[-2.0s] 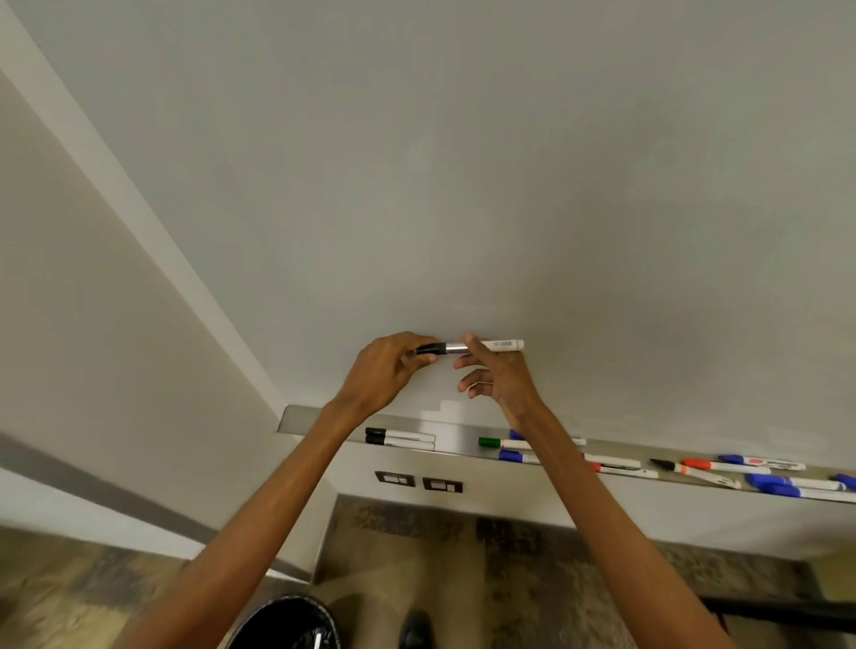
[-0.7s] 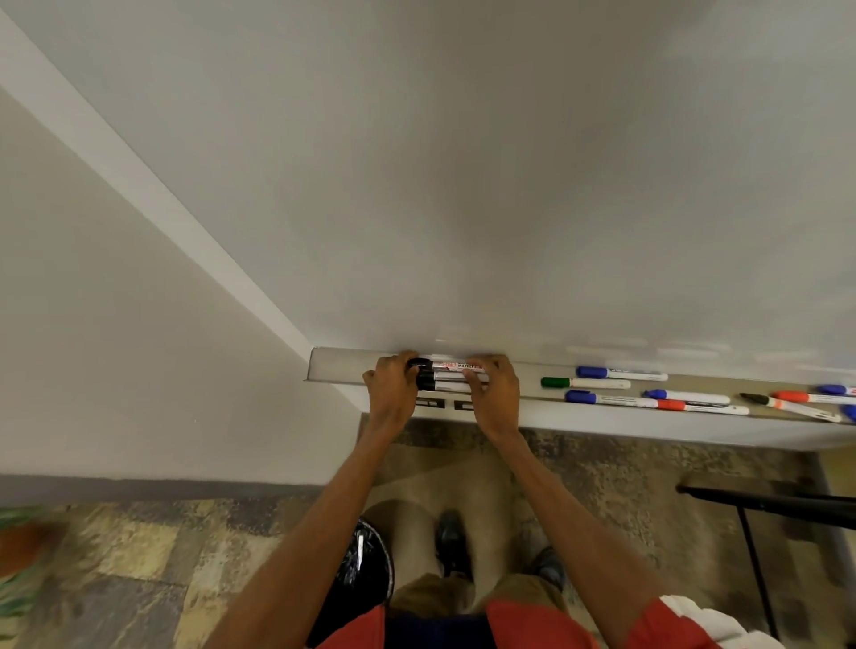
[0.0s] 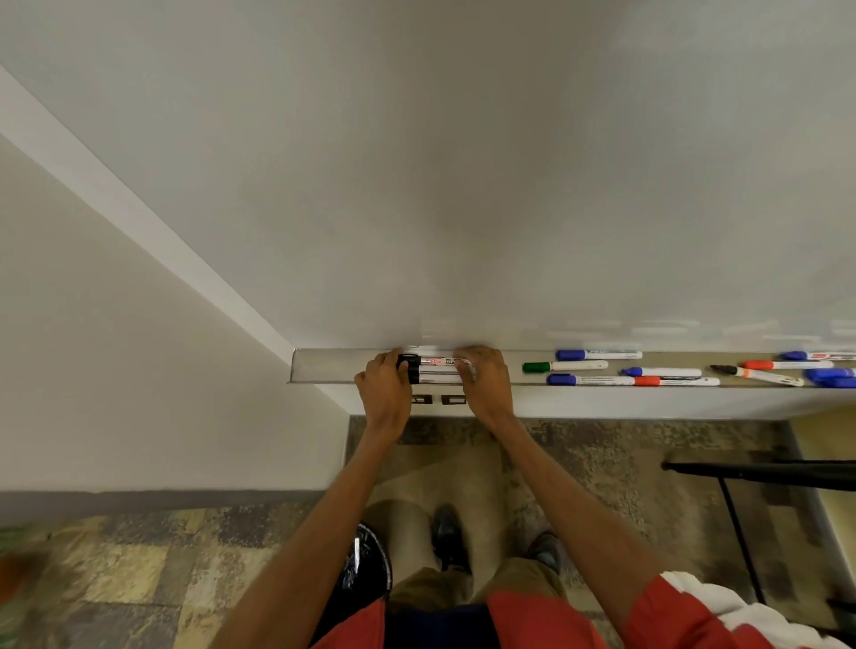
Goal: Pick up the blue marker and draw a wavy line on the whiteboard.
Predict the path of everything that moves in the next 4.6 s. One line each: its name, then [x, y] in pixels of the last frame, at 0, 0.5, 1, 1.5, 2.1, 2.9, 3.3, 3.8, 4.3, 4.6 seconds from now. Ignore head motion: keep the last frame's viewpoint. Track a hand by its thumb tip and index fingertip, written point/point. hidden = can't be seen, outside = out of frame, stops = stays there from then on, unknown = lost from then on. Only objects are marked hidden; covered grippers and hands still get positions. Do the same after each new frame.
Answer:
blue marker with black label: [590, 380] [590, 380] [603, 381] [602, 383] [633, 376] [729, 349] [795, 268] outside hidden hidden
blue marker cap: [562, 379] [566, 379] [570, 380] [570, 379] [596, 367] [624, 324] [680, 243] outside hidden hidden
left hand: [398, 361]/[400, 354] [488, 360]/[497, 357] [563, 395]/[565, 373] [563, 385]/[569, 373] [592, 374]/[600, 361] [627, 330]/[630, 316] [696, 258]/[697, 246] outside unknown
right hand: [461, 363]/[459, 352] [544, 361]/[538, 358] [586, 391]/[585, 376] [582, 386]/[580, 373] [612, 372]/[605, 363] [703, 334]/[699, 350] [778, 240]/[771, 237] outside unknown

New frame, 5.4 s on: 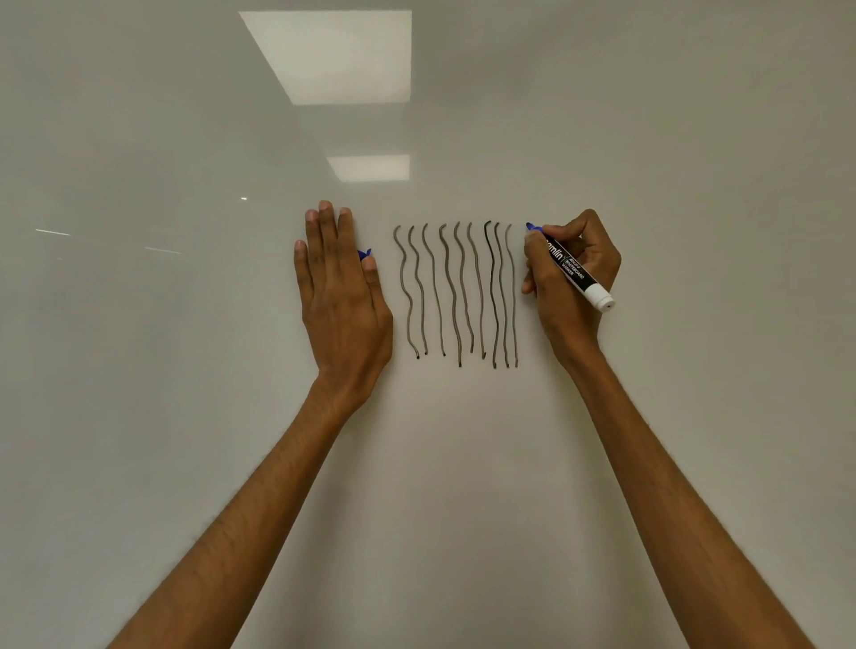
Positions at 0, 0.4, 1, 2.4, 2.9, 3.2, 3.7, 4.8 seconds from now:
blue marker with black label: [570, 266] [571, 274] [580, 320] [604, 345] [589, 259] [589, 264] [591, 281] [610, 358]
blue marker cap: [364, 254] [364, 258] [367, 284] [367, 293] stops
left hand: [355, 258]/[329, 213] [357, 260]/[328, 215] [357, 288]/[333, 242] [359, 296]/[335, 251] stops
right hand: [537, 235]/[552, 244] [533, 246]/[545, 257] [538, 291]/[557, 304] [543, 326]/[570, 341] [557, 236]/[554, 228] [556, 242]/[553, 239] [557, 261]/[552, 257] [565, 334]/[565, 343]

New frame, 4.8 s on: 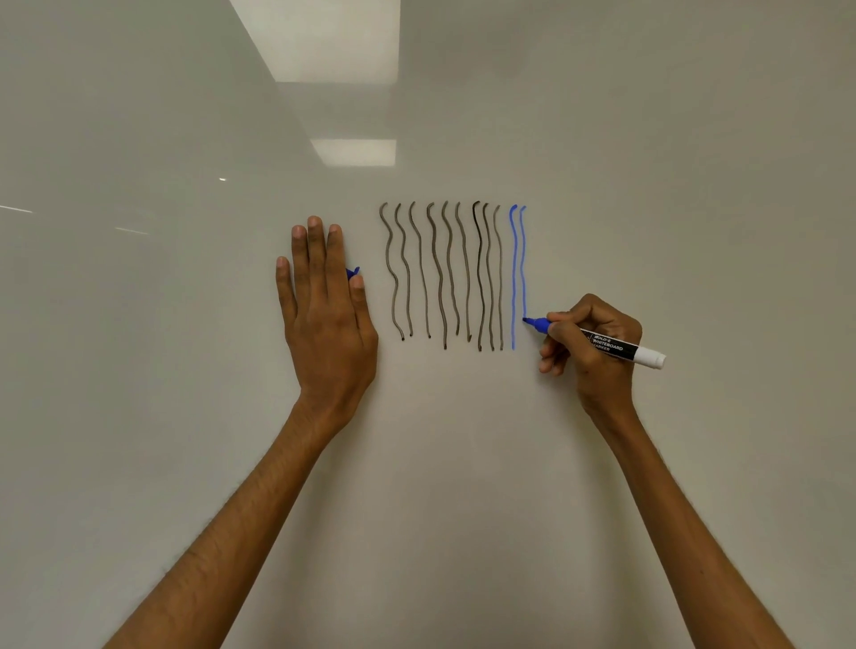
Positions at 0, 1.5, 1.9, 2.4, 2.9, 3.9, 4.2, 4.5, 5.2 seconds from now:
blue marker with black label: [594, 341] [597, 238] [595, 249] [602, 294] [607, 330] [589, 390] [508, 515] [447, 619] outside
blue marker cap: [352, 273] [352, 275] [352, 280] [351, 279] [353, 282] [348, 394] [368, 571] outside outside
left hand: [343, 275]/[318, 226] [346, 278]/[313, 232] [349, 278]/[317, 235] [350, 279]/[317, 236] [350, 281]/[326, 236] [358, 399]/[332, 348] [381, 571]/[369, 546] outside/[360, 639] outside
right hand: [550, 318]/[550, 326] [555, 216]/[567, 218] [554, 230]/[573, 245] [559, 275]/[577, 292] [558, 311]/[579, 326] [542, 371]/[545, 378] [468, 503]/[467, 492] [413, 607]/[408, 605] outside

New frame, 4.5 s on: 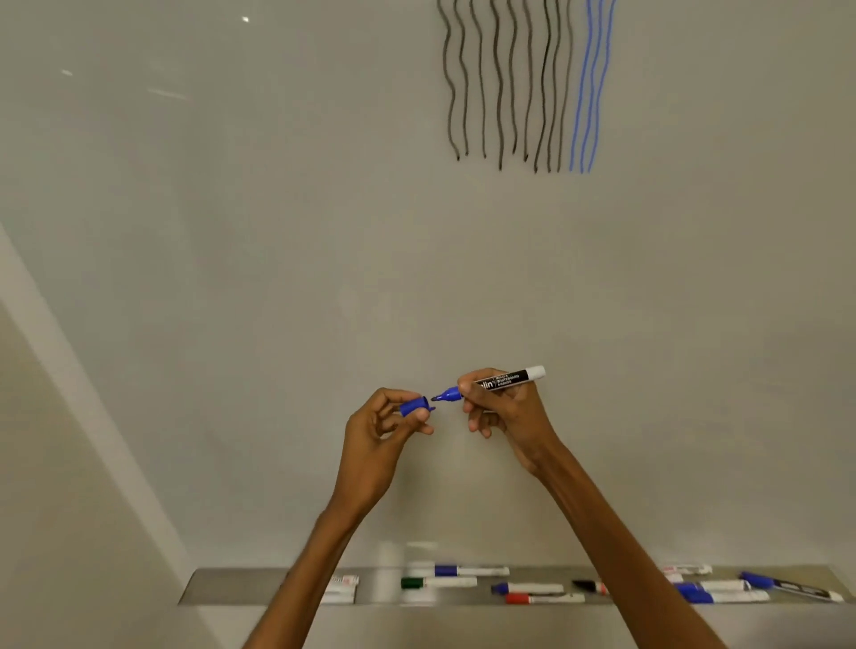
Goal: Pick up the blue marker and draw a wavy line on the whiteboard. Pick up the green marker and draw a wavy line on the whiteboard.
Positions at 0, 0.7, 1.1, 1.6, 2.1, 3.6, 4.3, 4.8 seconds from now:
blue marker with black label: [490, 384] [427, 462] [395, 504] [379, 559] [382, 574] hidden [391, 604] [391, 604]
blue marker cap: [416, 405] [398, 486] [373, 530] [364, 581] [370, 595] hidden [367, 601] [367, 601]
green marker with white barrel: [439, 582] [439, 582] [439, 582] [439, 582] [439, 582] [452, 582] [508, 613] [516, 533]
green marker cap: [412, 582] [412, 582] [412, 582] [412, 582] [412, 582] [431, 570] [483, 603] [462, 520]
left hand: [426, 413]/[420, 404] [410, 487]/[418, 491] [386, 532]/[392, 531] [369, 589]/[371, 576] [364, 623]/[366, 603] [426, 565]/[433, 568] [483, 599]/[483, 618] [464, 526]/[471, 524]
right hand: [461, 384]/[457, 386] [418, 467]/[416, 479] [395, 516]/[394, 527] [410, 584]/[414, 579] [408, 596]/[410, 593] [452, 575]/[447, 570] [487, 607]/[495, 605] [495, 524]/[503, 531]

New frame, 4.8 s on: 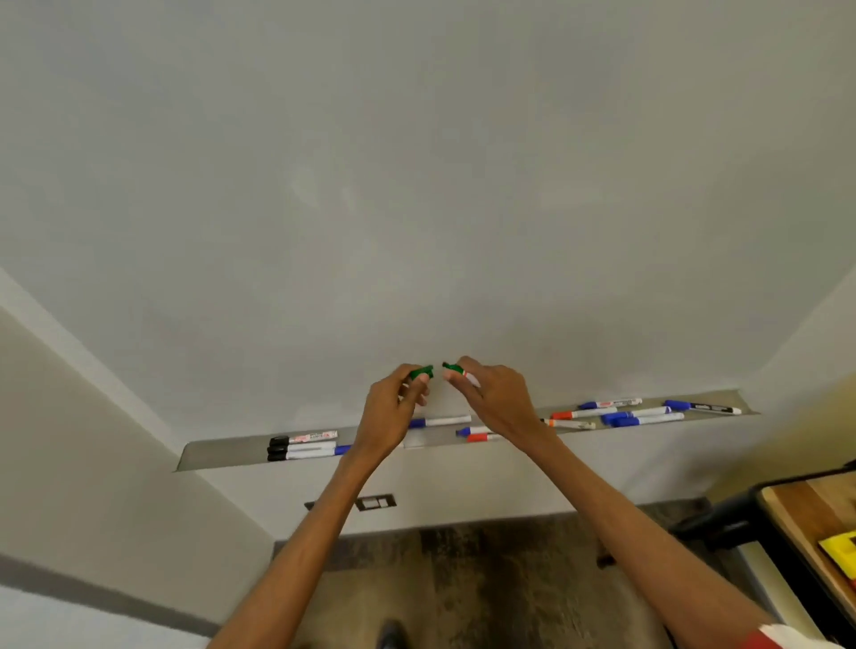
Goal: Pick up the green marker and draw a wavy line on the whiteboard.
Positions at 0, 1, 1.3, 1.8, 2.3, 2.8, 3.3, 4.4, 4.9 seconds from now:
green marker with white barrel: [471, 379] outside outside outside outside outside outside outside outside
green marker cap: [421, 372] outside outside outside outside outside outside stops
left hand: [423, 377]/[430, 375] outside outside outside outside outside outside outside outside
right hand: [450, 370]/[459, 378] outside outside outside outside outside outside outside outside

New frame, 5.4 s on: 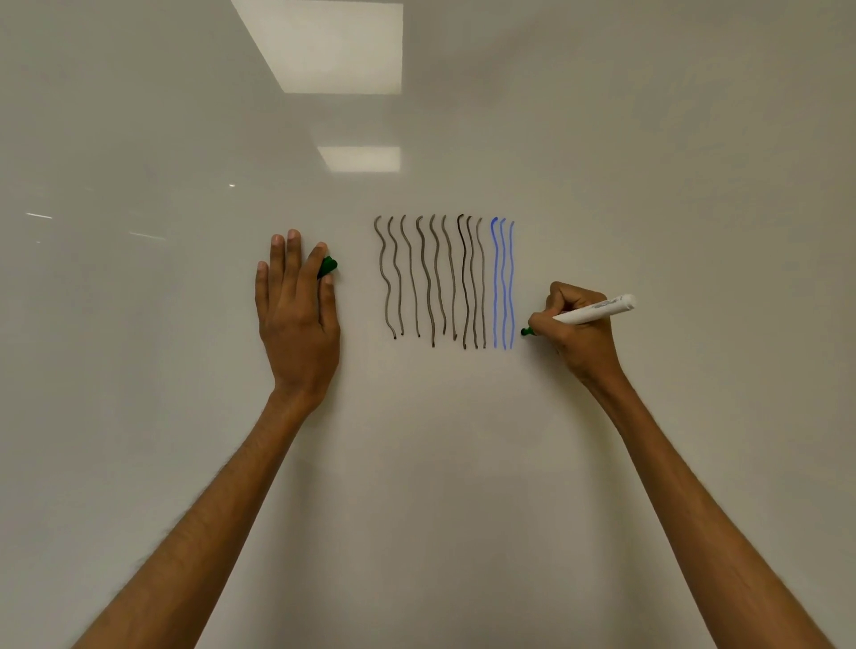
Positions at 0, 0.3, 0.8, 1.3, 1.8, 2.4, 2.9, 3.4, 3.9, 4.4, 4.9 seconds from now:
green marker with white barrel: [579, 316] [575, 318] [592, 274] [586, 270] [590, 328] [588, 348] [570, 379] [483, 628] outside outside outside
green marker cap: [328, 266] [328, 267] [327, 266] [326, 267] [326, 272] [325, 277] [338, 385] outside outside outside outside
left hand: [318, 277]/[310, 243] [319, 277]/[311, 242] [317, 278]/[310, 243] [319, 278]/[310, 246] [322, 281]/[307, 247] [318, 285]/[305, 252] [338, 398]/[344, 373] outside outside outside outside
right hand: [531, 322]/[558, 331] [528, 331]/[555, 337] [567, 249]/[566, 252] [555, 252]/[557, 254] [551, 314]/[563, 326] [542, 344]/[565, 353] [532, 371]/[531, 370] [451, 626]/[439, 632] outside outside outside

